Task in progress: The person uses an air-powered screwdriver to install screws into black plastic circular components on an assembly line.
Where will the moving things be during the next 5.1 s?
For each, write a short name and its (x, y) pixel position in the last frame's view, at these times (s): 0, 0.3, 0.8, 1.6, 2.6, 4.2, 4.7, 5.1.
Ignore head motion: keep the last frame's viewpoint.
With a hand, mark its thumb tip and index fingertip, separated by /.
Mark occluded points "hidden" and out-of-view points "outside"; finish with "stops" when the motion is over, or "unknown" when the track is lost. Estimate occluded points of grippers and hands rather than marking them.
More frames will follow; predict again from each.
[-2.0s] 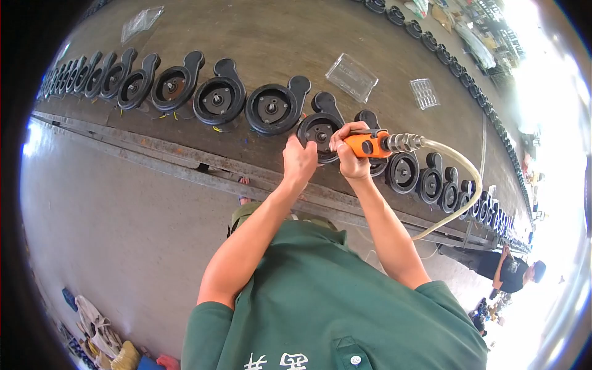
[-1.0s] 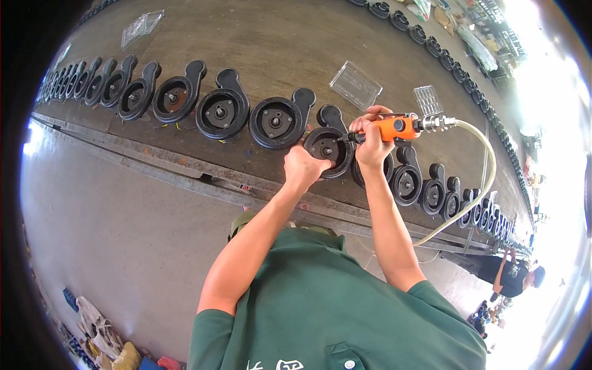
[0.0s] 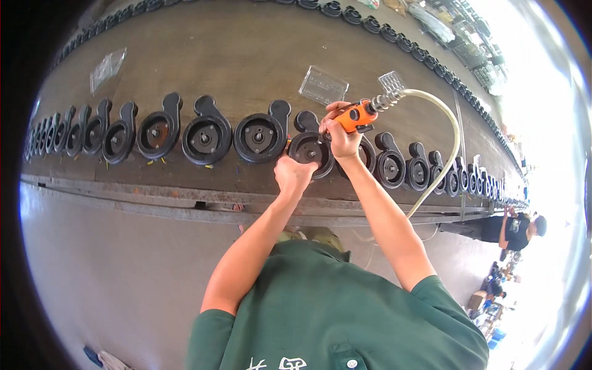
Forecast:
orange pneumatic screwdriver: (357, 117) (410, 159) (428, 181) (401, 141) (395, 132) (398, 131) (402, 145) (401, 147)
left hand: (316, 164)/(300, 150) (302, 167)/(279, 152) (341, 170)/(339, 146) (338, 169)/(335, 157) stops
right hand: (327, 120)/(331, 109) (379, 145)/(385, 132) (409, 175)/(413, 165) (378, 138)/(382, 130) (371, 131)/(375, 124) (370, 133)/(375, 122) (378, 148)/(380, 138) (376, 149)/(379, 139)

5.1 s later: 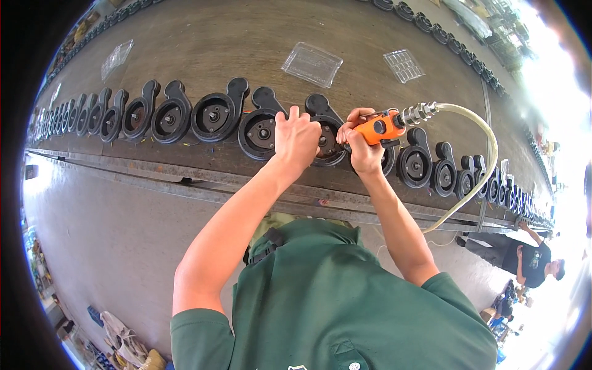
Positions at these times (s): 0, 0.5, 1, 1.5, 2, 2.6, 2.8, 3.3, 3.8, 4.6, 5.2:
orange pneumatic screwdriver: (381, 128) (369, 139) (387, 128) (383, 109) (382, 108) (364, 104) (374, 110) (359, 118) (357, 116) (347, 118) (346, 113)
left hand: (313, 149)/(310, 138) (314, 148)/(312, 137) (322, 150)/(316, 133) (331, 150)/(312, 145) (329, 151)/(314, 140) (332, 148)/(315, 136) (332, 147)/(315, 133) (333, 145)/(315, 131) (332, 144)/(315, 131) stops
right hand: (346, 129)/(351, 117) (335, 141)/(339, 130) (350, 126)/(354, 112) (352, 109)/(355, 97) (351, 108)/(353, 96) (335, 109)/(336, 97) (336, 112)/(337, 98) (323, 122)/(326, 107) (322, 121)/(324, 106) (313, 125)/(315, 112) (313, 121)/(315, 107)

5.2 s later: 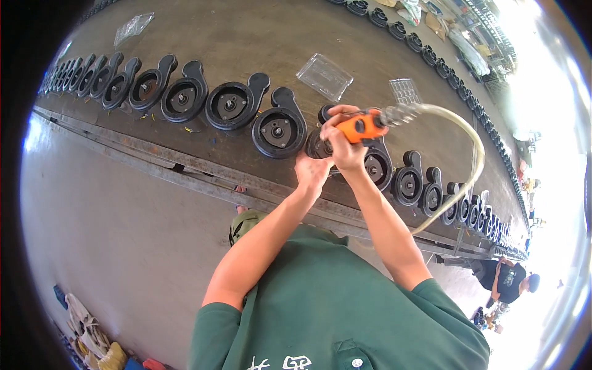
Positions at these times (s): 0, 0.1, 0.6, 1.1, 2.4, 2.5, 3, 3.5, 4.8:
orange pneumatic screwdriver: (363, 126) (383, 135) (387, 150) (380, 157) (418, 175) (420, 173) (425, 166) (425, 157) (414, 145)
left hand: (333, 153)/(320, 137) (333, 156)/(320, 139) (327, 156)/(320, 143) (327, 156)/(320, 146) (356, 178)/(362, 155) (355, 177)/(361, 156) (355, 177)/(356, 162) stops
right hand: (331, 128)/(335, 116) (348, 131)/(352, 116) (358, 146)/(364, 134) (352, 154)/(356, 138) (401, 164)/(407, 159) (401, 162)/(406, 157) (404, 155)/(409, 150) (405, 149)/(409, 141) (392, 143)/(396, 136)

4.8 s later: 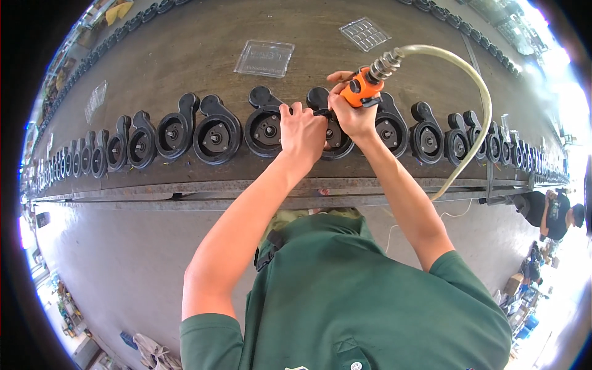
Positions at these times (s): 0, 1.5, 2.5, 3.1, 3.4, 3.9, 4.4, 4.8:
orange pneumatic screwdriver: (362, 87) (377, 113) (338, 113) (371, 103) (390, 91) (386, 94) (371, 93) (387, 107)
left hand: (321, 142)/(314, 133) (325, 158)/(313, 153) (325, 143)/(320, 143) (324, 140)/(314, 138) (325, 142)/(319, 139) (325, 142)/(318, 140) (323, 143)/(315, 137) (323, 141)/(315, 134)
right hand: (333, 96)/(335, 87) (340, 118)/(340, 102) (309, 124)/(309, 115) (331, 105)/(333, 90) (356, 93)/(359, 80) (354, 95)/(356, 82) (342, 99)/(344, 91) (351, 107)/(353, 92)

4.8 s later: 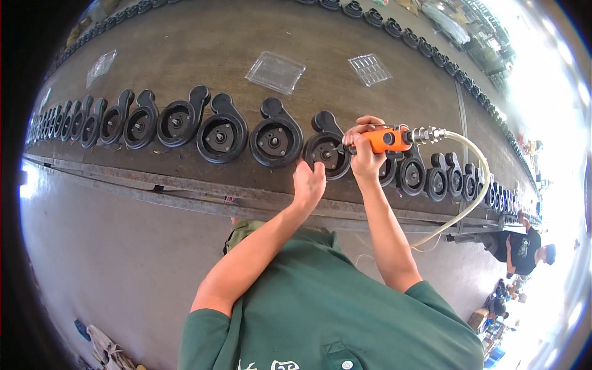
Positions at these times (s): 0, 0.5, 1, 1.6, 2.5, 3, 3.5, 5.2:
orange pneumatic screwdriver: (387, 140) (383, 157) (377, 165) (356, 165) (366, 163) (454, 192) (452, 181) (411, 136)
left hand: (318, 162)/(310, 154) (318, 162)/(310, 153) (319, 163)/(309, 155) (323, 166)/(324, 166) (315, 158)/(322, 161) (368, 171)/(365, 154) (363, 172)/(372, 153) (366, 174)/(362, 160)
right hand: (355, 134)/(359, 121) (355, 152)/(360, 141) (346, 160)/(353, 150) (342, 154)/(352, 150) (350, 149)/(359, 148) (436, 185)/(439, 175) (434, 175)/(436, 166) (391, 138)/(393, 133)

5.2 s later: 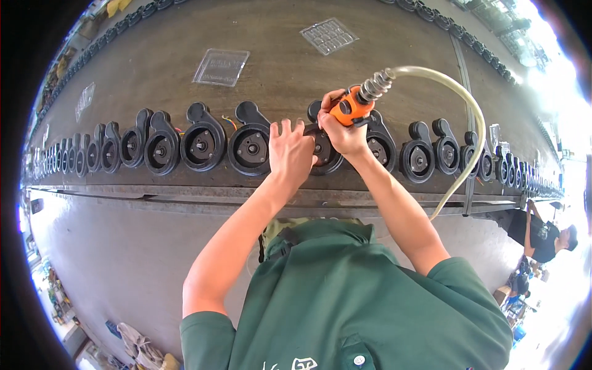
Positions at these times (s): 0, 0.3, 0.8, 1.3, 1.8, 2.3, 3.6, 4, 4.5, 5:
orange pneumatic screwdriver: (352, 106) (353, 108) (375, 107) (379, 127) (377, 133) (349, 149) (370, 117) (353, 127) (364, 122) (383, 133)
right hand: (322, 114)/(325, 108) (322, 118)/(325, 105) (340, 116)/(341, 104) (345, 135)/(346, 122) (342, 139)/(344, 126) (318, 157)/(319, 142) (335, 117)/(338, 103) (323, 127)/(325, 114) (334, 119)/(337, 106) (352, 123)/(359, 110)

